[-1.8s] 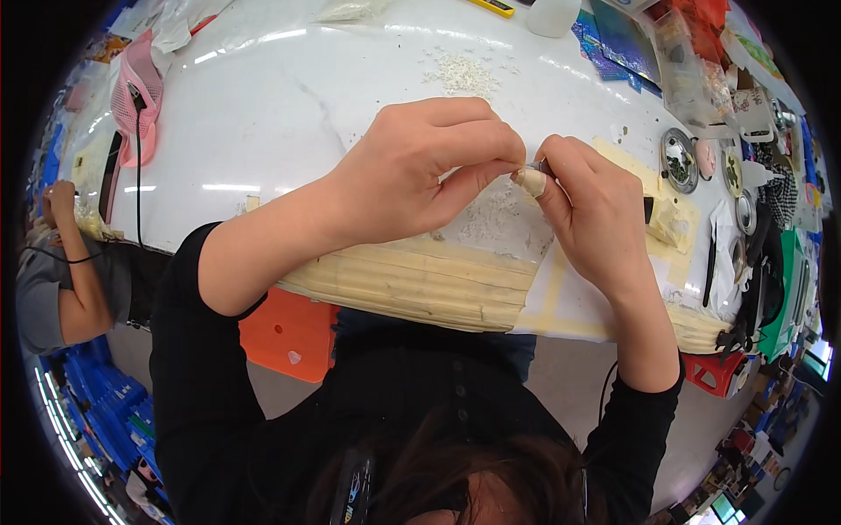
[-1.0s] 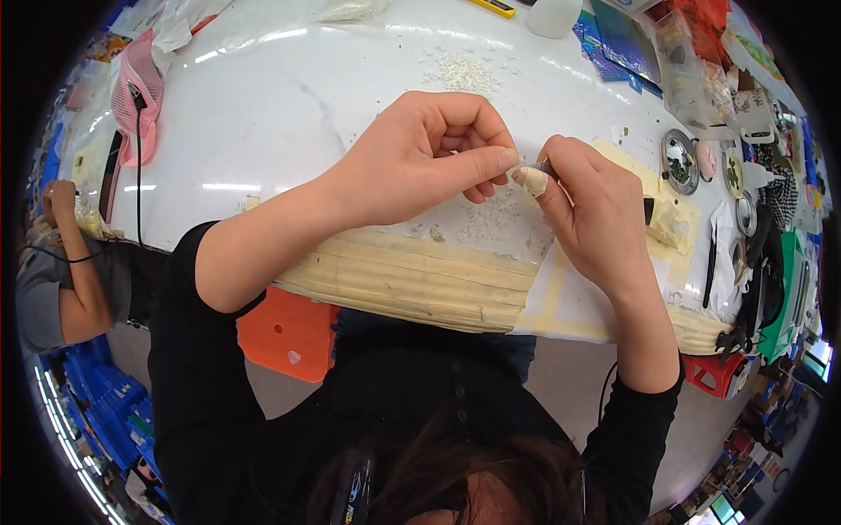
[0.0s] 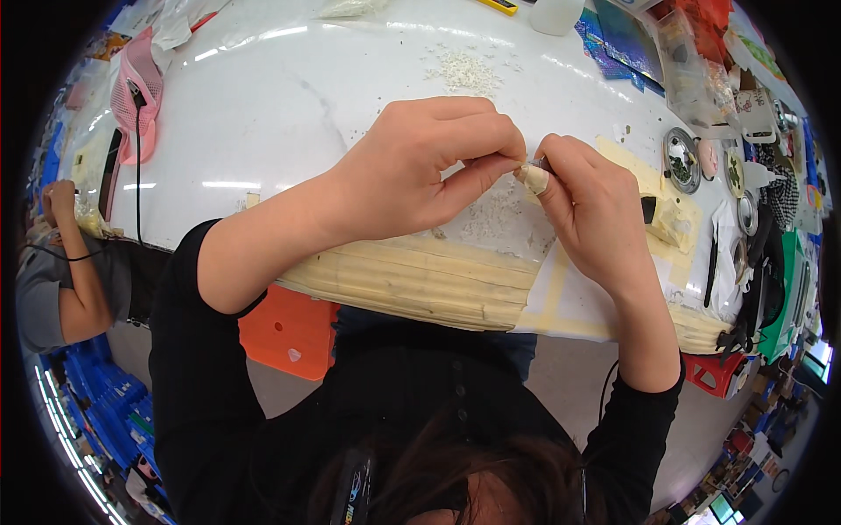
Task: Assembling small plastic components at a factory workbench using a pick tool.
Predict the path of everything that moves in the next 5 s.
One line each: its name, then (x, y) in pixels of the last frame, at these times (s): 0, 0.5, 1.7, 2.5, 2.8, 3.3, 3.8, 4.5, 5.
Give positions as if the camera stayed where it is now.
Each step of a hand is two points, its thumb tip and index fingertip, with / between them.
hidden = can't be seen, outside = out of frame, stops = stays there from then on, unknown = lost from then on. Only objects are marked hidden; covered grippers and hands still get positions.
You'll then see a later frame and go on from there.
metal pick tool: (543, 164) (544, 164) (545, 162) (543, 169) (573, 162) (573, 195) (582, 179) (562, 157) (584, 148)
tiny white plastic component: (527, 161) (524, 161) (529, 161) (529, 164) (525, 160) (521, 142) (518, 135) (513, 124) hidden
left hand: (493, 160)/(509, 160) (506, 166)/(505, 165) (507, 164)/(514, 166) (502, 162)/(512, 161) (514, 160)/(513, 162) (512, 139)/(510, 150) (507, 130)/(506, 142) (502, 129)/(499, 132) (486, 131)/(476, 126)
right hand: (524, 175)/(546, 173) (528, 176)/(548, 171) (527, 175)/(547, 167) (525, 180)/(545, 174) (540, 173)/(537, 144) (562, 182)/(534, 141) (540, 169)/(554, 164) (524, 181)/(550, 158) (535, 159)/(567, 150)

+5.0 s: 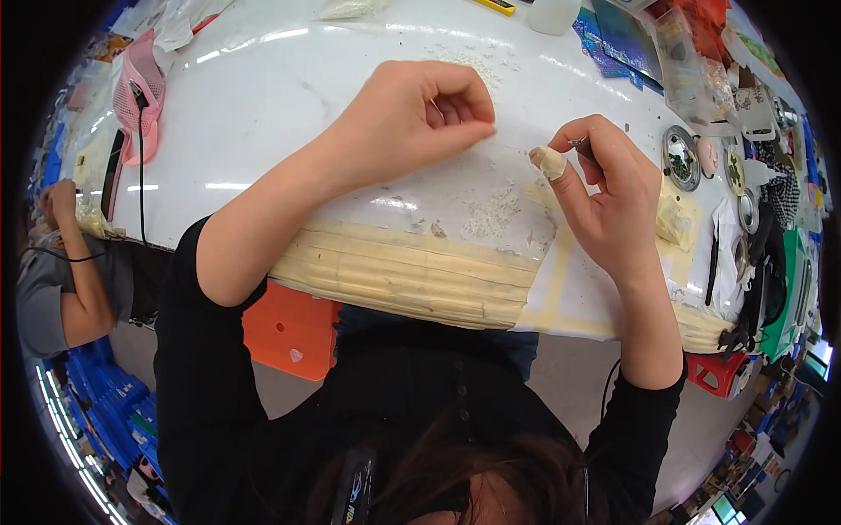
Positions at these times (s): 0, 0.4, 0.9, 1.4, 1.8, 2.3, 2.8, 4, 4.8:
metal pick tool: (582, 146) (580, 146) (578, 148) (578, 149) (574, 174) (586, 169) (581, 178) (547, 159) (543, 161)
left hand: (484, 130)/(475, 125) (495, 171)/(488, 156) (487, 164)/(479, 151) (502, 152)/(489, 153) (519, 148)/(497, 167) (517, 165)/(520, 160) (511, 158)/(511, 151) (499, 160)/(520, 151) (494, 160)/(514, 154)
right hand: (534, 158)/(565, 148) (538, 158)/(562, 149) (541, 160)/(561, 149) (542, 165)/(555, 149) (547, 175)/(538, 156) (551, 168)/(547, 155) (558, 177)/(534, 141) (533, 161)/(550, 159) (522, 169)/(549, 166)

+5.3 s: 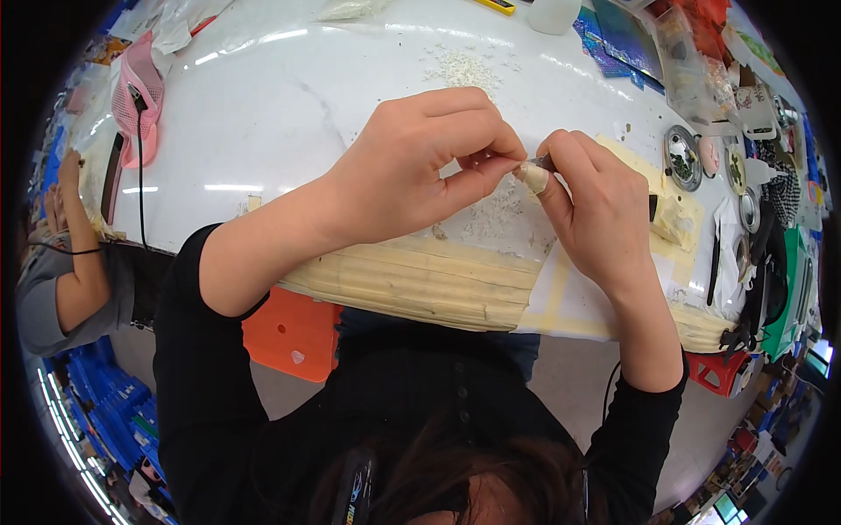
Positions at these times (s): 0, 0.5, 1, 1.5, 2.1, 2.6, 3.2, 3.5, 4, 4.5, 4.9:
metal pick tool: (544, 163) (542, 168) (559, 190) (566, 195) (592, 181) (563, 161) (549, 162) (549, 165) stops
tiny white plastic component: (527, 160) (526, 162) (509, 131) (519, 129) (527, 151) (523, 147) (534, 161) stops
left hand: (492, 162)/(510, 157) (497, 166)/(509, 157) (506, 142)/(507, 151) (508, 129)/(515, 141) (511, 160)/(522, 157) (496, 160)/(508, 151) (497, 161)/(526, 154) (495, 162)/(527, 155) (493, 165)/(524, 158) stops
right hand: (525, 172)/(551, 169) (528, 176)/(550, 172) (562, 181)/(527, 128) (558, 180)/(526, 129) (556, 176)/(533, 141) (535, 180)/(536, 150) (527, 173)/(549, 166) (527, 173)/(552, 169) (543, 173)/(557, 171) (534, 177)/(556, 177) (540, 173)/(557, 170)

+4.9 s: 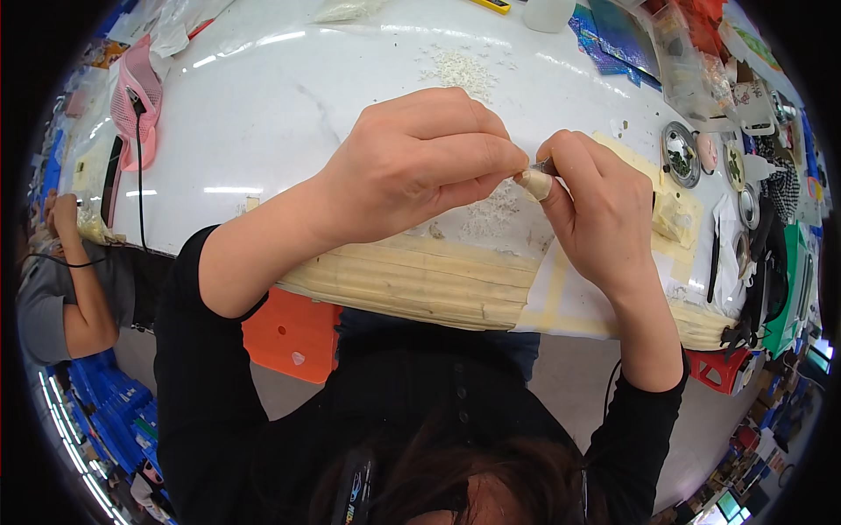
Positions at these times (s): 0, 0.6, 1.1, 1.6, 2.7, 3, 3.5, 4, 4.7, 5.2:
metal pick tool: (547, 167) (538, 173) (565, 152) (562, 153) (573, 172) (587, 169) (584, 166) (563, 147) (546, 155) (548, 158)
tiny white plastic component: (530, 165) (528, 168) (468, 75) hidden hidden hidden hidden hidden hidden hidden
left hand: (487, 162)/(517, 158) (487, 163)/(516, 158) (467, 82)/(460, 98) (486, 160)/(492, 151) (509, 156)/(509, 158) (508, 167)/(511, 158) (496, 158)/(506, 147) (497, 156)/(512, 143) (493, 161)/(518, 151) (494, 161)/(514, 150)
right hand: (536, 171)/(553, 167) (527, 177)/(550, 177) (529, 160)/(566, 161) (531, 162)/(562, 157) (548, 169)/(536, 153) (543, 166)/(540, 156) (534, 166)/(537, 158) (522, 174)/(546, 152) (524, 167)/(546, 161) (520, 166)/(548, 162)

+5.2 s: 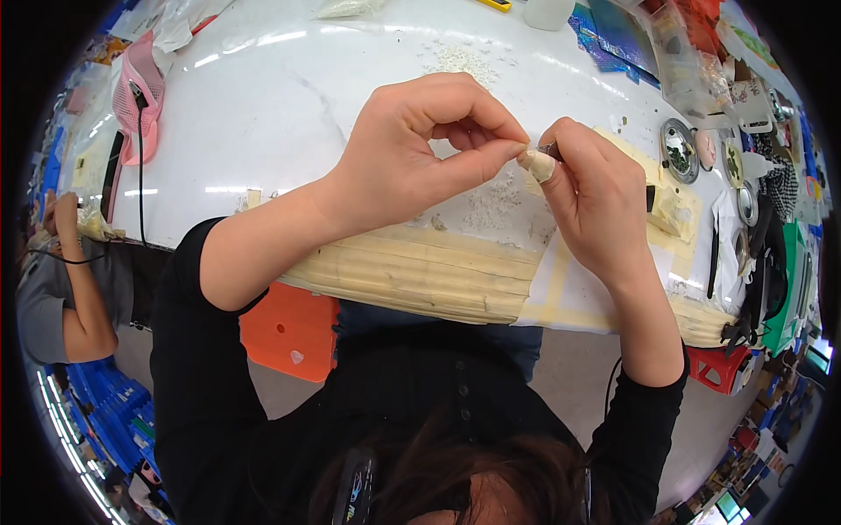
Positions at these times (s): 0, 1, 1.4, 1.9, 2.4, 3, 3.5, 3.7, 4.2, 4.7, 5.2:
metal pick tool: (549, 151) (546, 151) (547, 148) (565, 178) (562, 143) (544, 152) (546, 157) (545, 154) (540, 160) (546, 154) (543, 152)
tiny white plastic component: (531, 144) (525, 147) (524, 146) (516, 131) (517, 125) (531, 150) (528, 151) (529, 151) (525, 155) stops
left hand: (496, 153)/(516, 142) (503, 155)/(511, 147) (511, 146)/(512, 153) (507, 130)/(513, 140) (507, 132)/(509, 135) (495, 157)/(519, 146) (492, 157)/(517, 145) (493, 154)/(516, 145) (492, 154)/(512, 147) (512, 152)/(510, 157) (511, 153)/(508, 157)
right hand: (522, 159)/(549, 156) (522, 160)/(550, 158) (520, 161)/(549, 155) (560, 170)/(524, 128) (526, 165)/(547, 143) (527, 163)/(544, 158) (528, 161)/(548, 162) (525, 159)/(549, 160) (533, 161)/(550, 164) (524, 165)/(549, 161) (521, 167)/(548, 160)

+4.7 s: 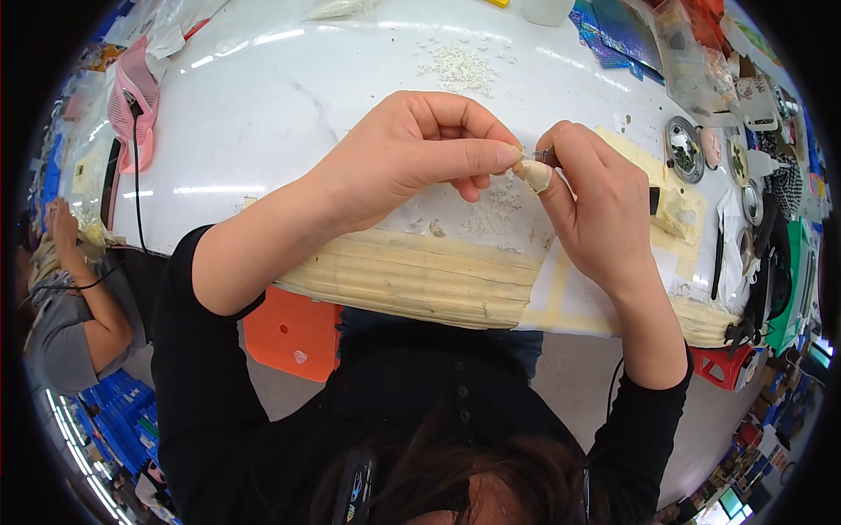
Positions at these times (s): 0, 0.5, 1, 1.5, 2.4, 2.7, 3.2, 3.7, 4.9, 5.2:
metal pick tool: (547, 156) (544, 154) (566, 150) (573, 178) (597, 154) (598, 176) (578, 181) (580, 177) (549, 155) (548, 154)
tiny white plastic component: (523, 155) (521, 155) (519, 147) (517, 142) (528, 102) (522, 107) (515, 104) (514, 114) (537, 154) (537, 153)
left hand: (511, 156)/(508, 161) (509, 157)/(507, 161) (511, 149)/(507, 156) (511, 146)/(510, 156) (497, 137)/(524, 101) (494, 118)/(512, 103) (495, 112)/(505, 103) (489, 128)/(500, 115) (509, 158)/(529, 144) (508, 160)/(529, 146)
right hand: (524, 167)/(549, 163) (520, 169)/(548, 162) (533, 159)/(541, 142) (552, 169)/(529, 137) (542, 154)/(534, 120) (544, 169)/(531, 119) (542, 173)/(520, 113) (548, 185)/(523, 122) (519, 166)/(547, 162) (522, 167)/(547, 162)

